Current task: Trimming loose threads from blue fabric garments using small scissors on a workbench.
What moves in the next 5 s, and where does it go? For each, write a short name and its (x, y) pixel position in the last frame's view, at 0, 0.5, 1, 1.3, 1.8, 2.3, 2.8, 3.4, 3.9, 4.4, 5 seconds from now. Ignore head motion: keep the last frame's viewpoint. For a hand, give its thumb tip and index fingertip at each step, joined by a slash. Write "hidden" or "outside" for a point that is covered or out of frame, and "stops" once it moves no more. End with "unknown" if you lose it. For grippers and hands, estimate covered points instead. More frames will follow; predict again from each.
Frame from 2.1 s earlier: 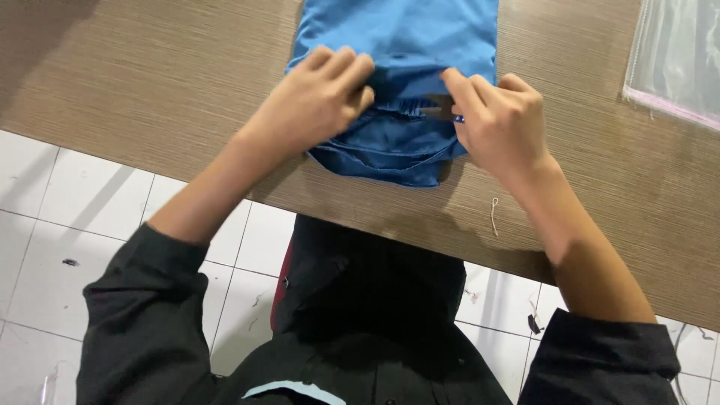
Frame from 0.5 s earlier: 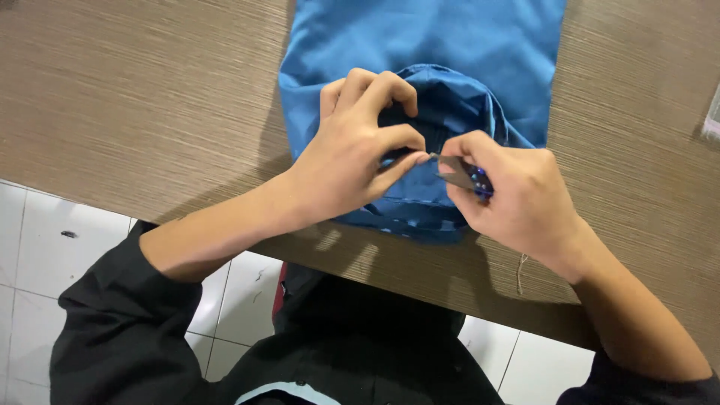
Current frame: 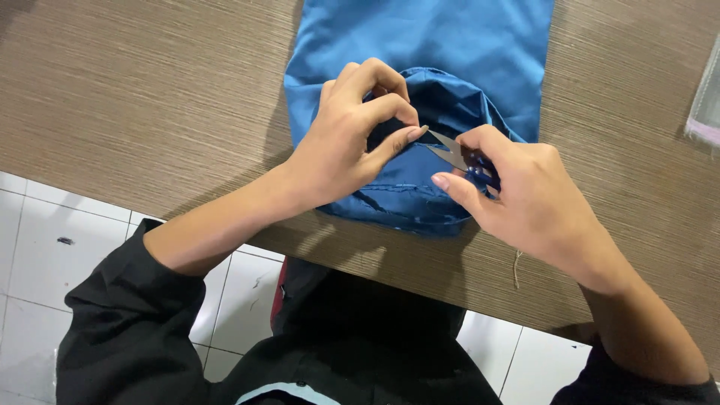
blue satin garment: (416, 104) (417, 105) (416, 106) (418, 106) (417, 99) (418, 102) (417, 96) (415, 95) (419, 88) (418, 98) (416, 97)
blue-handled thread snips: (461, 159) (448, 158) (444, 158) (444, 155) (447, 148) (435, 158) (413, 164) (406, 163) (419, 186) (464, 120) (475, 80)
left hand: (422, 131)/(413, 128) (427, 138)/(417, 136) (430, 139)/(418, 140) (428, 136)/(418, 139) (391, 279)/(368, 242) (382, 161)/(376, 147) (379, 141)/(374, 137) (383, 143)/(378, 137) (270, 280)/(282, 254) (374, 148)/(354, 80) (322, 91)/(317, 46)
right hand: (442, 181)/(461, 156) (440, 174)/(454, 164) (437, 167)/(450, 167) (438, 166)/(451, 166) (439, 160)/(458, 160) (422, 177)/(441, 154) (404, 184)/(420, 164) (400, 173)/(420, 174) (404, 208)/(421, 187) (434, 128)/(470, 87) (451, 50)/(489, 72)

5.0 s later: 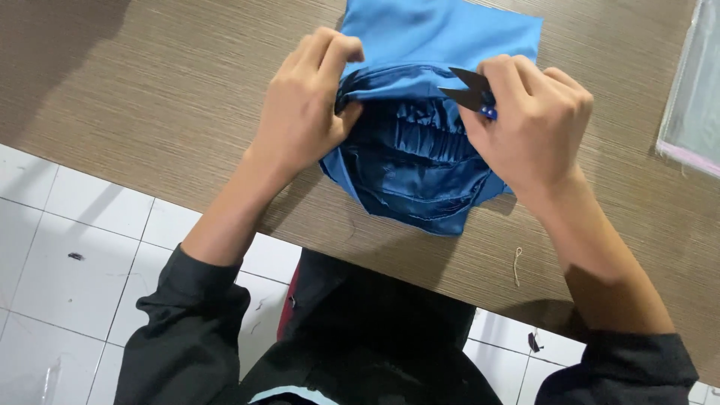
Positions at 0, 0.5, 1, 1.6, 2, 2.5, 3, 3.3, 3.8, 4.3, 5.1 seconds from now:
blue-handled thread snips: (475, 94) (443, 96) (431, 102) (457, 159) (486, 151) (477, 115) (486, 105) (466, 126) (422, 142) (415, 140) (469, 167)
left hand: (351, 102)/(353, 64) (393, 125)/(394, 86) (391, 135)/(378, 133) (357, 205)/(374, 195) (347, 144)/(343, 137) (379, 137)/(399, 140) (405, 143)/(408, 145) (397, 125)/(393, 123) (376, 119)/(400, 124) (374, 120)/(399, 123) (326, 67)/(333, 76)
right hand: (455, 71)/(486, 88) (445, 96)/(463, 95) (433, 115)/(453, 102) (441, 178)/(444, 141) (488, 160)/(498, 162) (472, 115)/(495, 120) (464, 120)/(496, 104) (449, 145)/(482, 126) (415, 155)/(439, 146) (409, 150)/(432, 148) (455, 182)/(465, 152)

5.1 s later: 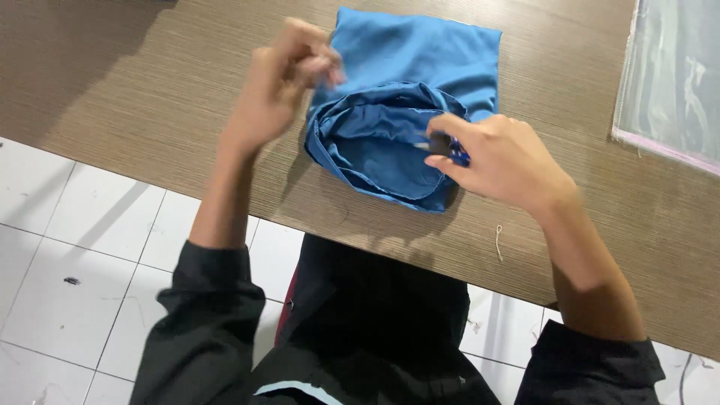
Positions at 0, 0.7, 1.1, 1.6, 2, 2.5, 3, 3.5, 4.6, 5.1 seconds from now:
blue-handled thread snips: (443, 146) (482, 198) (494, 209) (490, 205) (468, 186) (452, 179) (474, 185) (489, 190) (453, 178) (454, 179)
left hand: (316, 55)/(322, 61) (423, 182)/(413, 170) (426, 165)/(423, 161) (412, 193)/(411, 197) (414, 204)/(415, 205) (414, 219)/(416, 222) (312, 187)/(316, 188) (341, 184)/(348, 164) (438, 190)/(435, 191) (427, 188)/(424, 187)
right hand: (432, 159)/(439, 134) (472, 214)/(472, 195) (480, 225)/(468, 201) (478, 221)/(470, 195) (461, 199)/(478, 184) (461, 193)/(467, 185) (465, 202)/(474, 174) (484, 206)/(479, 174) (468, 188)/(467, 179) (464, 188)/(464, 182)

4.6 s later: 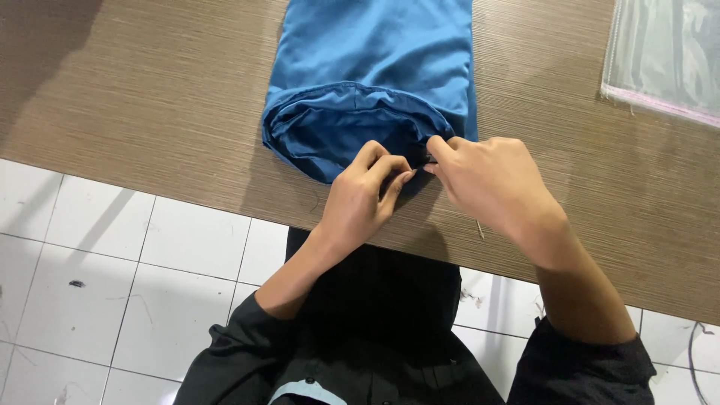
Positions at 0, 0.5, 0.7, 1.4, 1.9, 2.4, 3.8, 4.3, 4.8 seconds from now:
blue-handled thread snips: (428, 156) (427, 158) (424, 155) (473, 115) (464, 117) (464, 117) (420, 143) stops
left hand: (409, 171)/(406, 172) (398, 169)/(394, 168) (372, 166)/(371, 168) (404, 181)/(428, 165) (419, 157)/(415, 165) (424, 157)/(413, 159) (398, 132)/(389, 137) (402, 135)/(403, 135) (400, 124)/(397, 127)
right hand: (443, 166)/(442, 156) (439, 167)/(439, 160) (434, 167)/(442, 156) (460, 132)/(483, 113) (460, 135)/(473, 109) (461, 136)/(471, 109) (431, 157)/(440, 149) stops

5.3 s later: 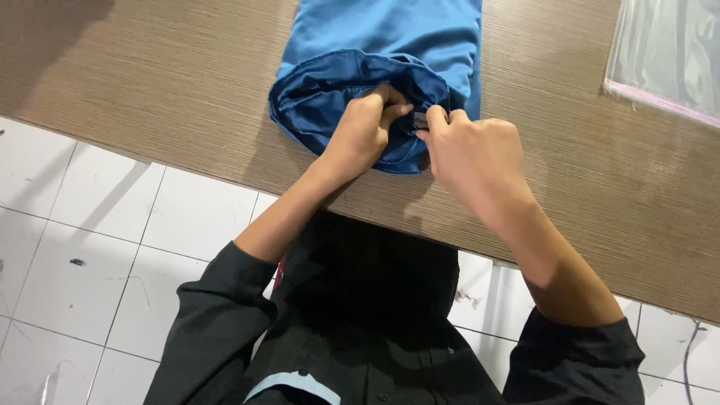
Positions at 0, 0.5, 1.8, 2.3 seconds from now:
blue-handled thread snips: (423, 120) (416, 120) hidden (518, 154)
left hand: (408, 105)/(406, 108) (409, 108)/(405, 111) (363, 269)/(354, 229) (304, 120)/(284, 48)
right hand: (432, 135)/(443, 126) (427, 130)/(437, 122) (483, 207)/(469, 173) (496, 161)/(513, 140)

